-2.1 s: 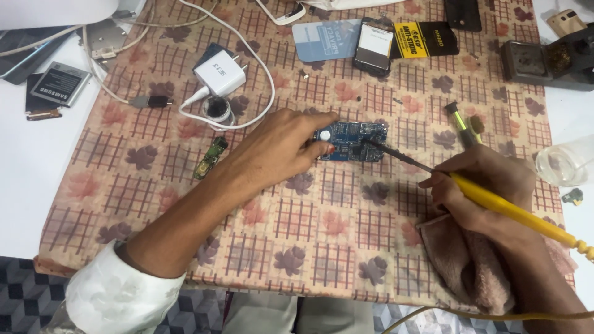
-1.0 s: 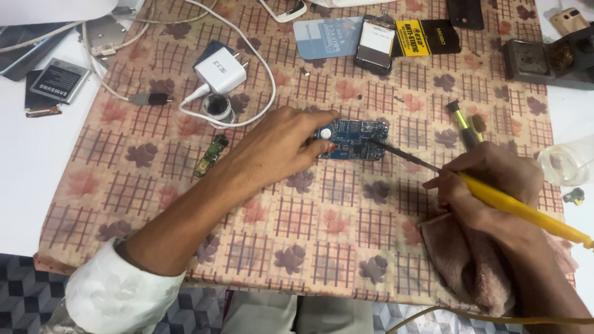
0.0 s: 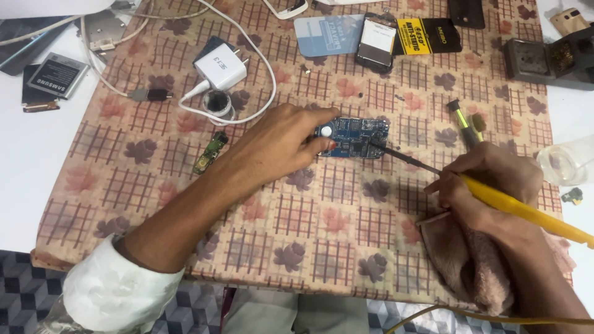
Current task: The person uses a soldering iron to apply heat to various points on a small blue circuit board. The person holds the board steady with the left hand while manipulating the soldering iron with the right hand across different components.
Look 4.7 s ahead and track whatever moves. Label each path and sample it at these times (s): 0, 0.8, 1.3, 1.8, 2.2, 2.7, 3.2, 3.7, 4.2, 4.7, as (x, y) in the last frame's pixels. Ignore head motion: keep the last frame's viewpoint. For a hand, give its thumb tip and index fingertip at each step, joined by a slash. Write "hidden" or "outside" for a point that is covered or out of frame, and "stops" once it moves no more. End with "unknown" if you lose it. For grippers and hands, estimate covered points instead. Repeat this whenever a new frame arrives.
right hand: (453, 172)/(452, 176) (454, 173)/(454, 178) (454, 174)/(454, 179) (452, 174)/(453, 179) (450, 185)/(449, 180) (439, 192)/(438, 188) (454, 194)/(451, 189) (456, 179)/(457, 181) (459, 177)/(458, 177) (455, 174)/(456, 178)

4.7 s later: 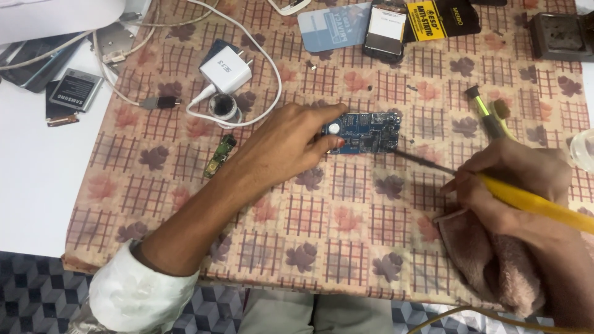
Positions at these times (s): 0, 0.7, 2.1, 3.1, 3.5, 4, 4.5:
yellow-handled soldering iron: (499, 189) (495, 189) (476, 193) (477, 191) (482, 191) (483, 191) (474, 192)
right hand: (469, 169)/(469, 173) (467, 169)/(467, 173) (445, 182)/(446, 178) (452, 183)/(448, 179) (454, 180)/(451, 178) (456, 179)/(451, 177) (446, 183)/(443, 180)

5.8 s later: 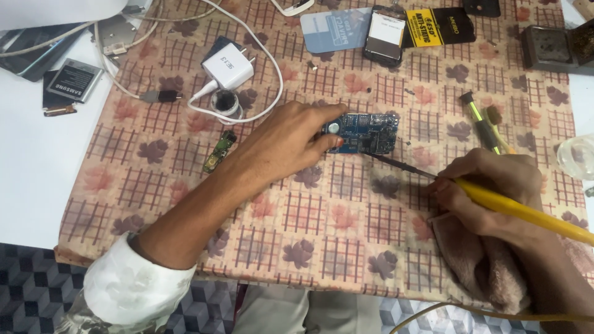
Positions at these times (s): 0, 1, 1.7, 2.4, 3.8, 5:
yellow-handled soldering iron: (477, 193) (490, 191) (494, 192) (498, 191) (503, 191) (498, 202)
right hand: (450, 181)/(446, 179) (460, 175)/(459, 175) (466, 176)/(463, 175) (469, 180)/(464, 176) (474, 170)/(471, 176) (462, 190)/(466, 182)

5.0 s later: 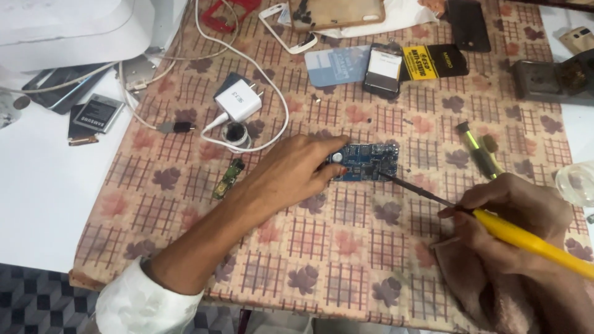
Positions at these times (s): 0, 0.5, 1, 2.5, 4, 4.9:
yellow-handled soldering iron: (497, 226) (469, 222) stops
right hand: (462, 215)/(465, 207) (442, 209)/(445, 209) (439, 209)/(446, 210) (441, 208)/(445, 208) (438, 212)/(442, 212) (439, 214)/(442, 213)

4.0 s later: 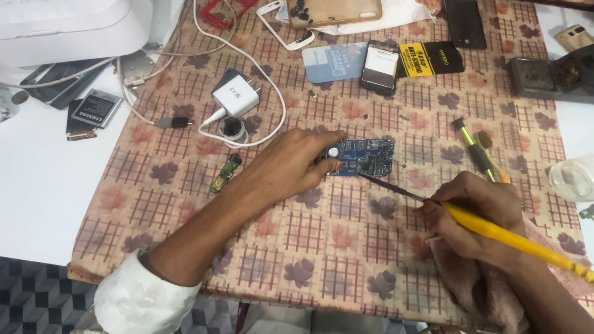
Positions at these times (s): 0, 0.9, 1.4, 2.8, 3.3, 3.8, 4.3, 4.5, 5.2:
yellow-handled soldering iron: (465, 219) (464, 217) (465, 212) (467, 214) (466, 213) (465, 214) (464, 215) (466, 215) (478, 216)
right hand: (435, 205)/(439, 205) (435, 207)/(439, 206) (438, 197)/(443, 199) (439, 199)/(443, 201) (439, 197)/(442, 199) (436, 199)/(440, 203) (441, 199)/(443, 202) (440, 199)/(441, 202) (454, 200)/(455, 201)

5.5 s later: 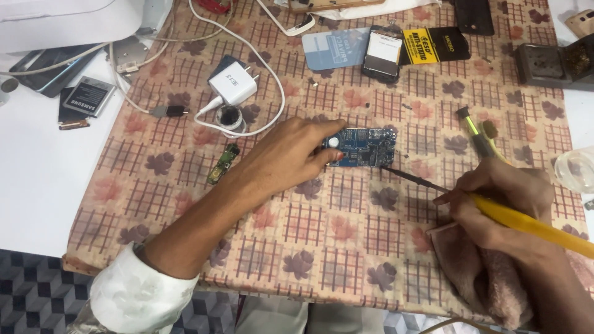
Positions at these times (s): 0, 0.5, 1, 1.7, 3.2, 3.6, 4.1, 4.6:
yellow-handled soldering iron: (493, 210) (489, 209) (494, 205) (491, 204) (480, 205) (489, 203) (491, 204) (483, 202)
right hand: (460, 193)/(457, 196) (460, 192)/(458, 195) (464, 182)/(468, 188) (458, 182)/(459, 186) (457, 183)/(458, 185) (462, 183)/(464, 188) (463, 182)/(467, 188) (457, 184)/(458, 187)

